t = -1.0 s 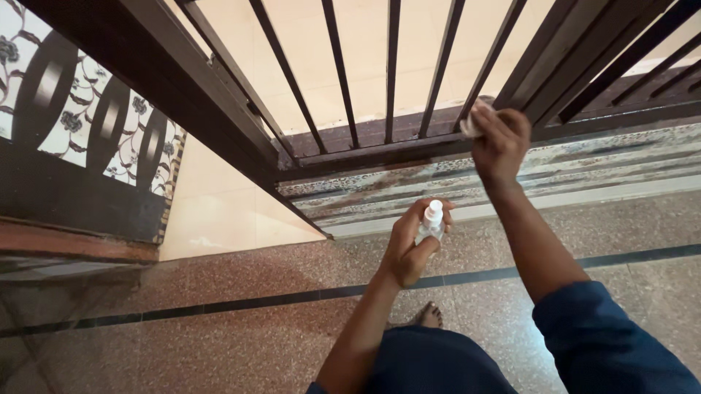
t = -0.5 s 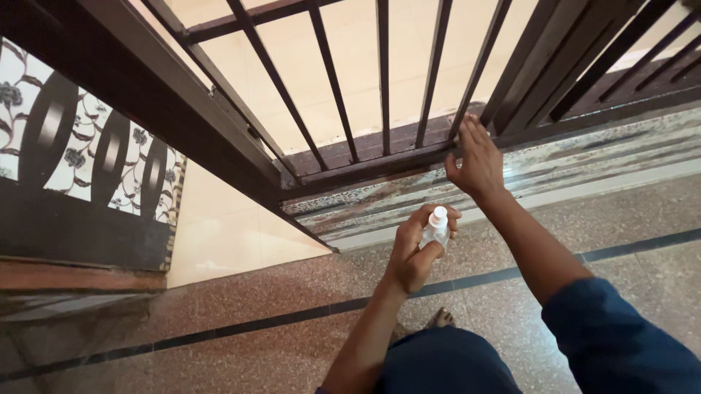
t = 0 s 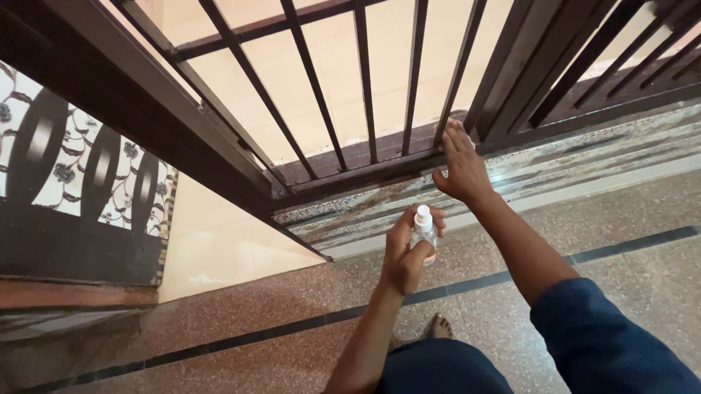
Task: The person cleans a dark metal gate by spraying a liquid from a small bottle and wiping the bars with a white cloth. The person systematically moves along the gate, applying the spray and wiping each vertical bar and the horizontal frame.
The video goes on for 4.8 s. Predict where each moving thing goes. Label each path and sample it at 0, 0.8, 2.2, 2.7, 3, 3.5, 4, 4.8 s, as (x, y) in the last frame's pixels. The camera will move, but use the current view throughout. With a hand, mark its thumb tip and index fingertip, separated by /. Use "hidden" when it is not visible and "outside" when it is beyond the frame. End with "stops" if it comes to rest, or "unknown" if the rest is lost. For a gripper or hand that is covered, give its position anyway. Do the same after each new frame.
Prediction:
small clear spray bottle: (424, 232) (406, 220) (405, 222) (394, 209) (386, 196) (418, 171) (403, 174) (328, 207)
left hand: (427, 245)/(439, 216) (413, 218)/(416, 206) (414, 220)/(415, 205) (400, 208)/(407, 191) (378, 182)/(402, 183) (416, 149)/(425, 176) (396, 153)/(411, 174) (314, 184)/(332, 196)
right hand: (437, 168)/(444, 129) (435, 171)/(446, 125) (445, 142)/(436, 129) (446, 139)/(438, 127) (450, 145)/(445, 133) stops

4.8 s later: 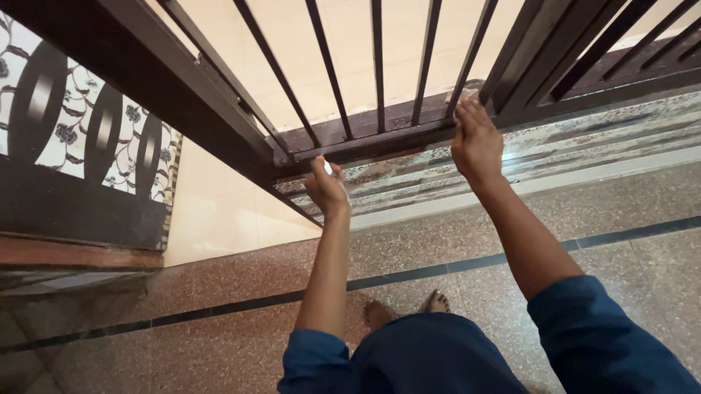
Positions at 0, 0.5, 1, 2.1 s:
small clear spray bottle: (331, 181) (310, 179) (347, 203) (375, 208)
left hand: (317, 156)/(335, 170) (296, 158)/(315, 168) (342, 184)/(356, 196) (374, 189)/(385, 202)

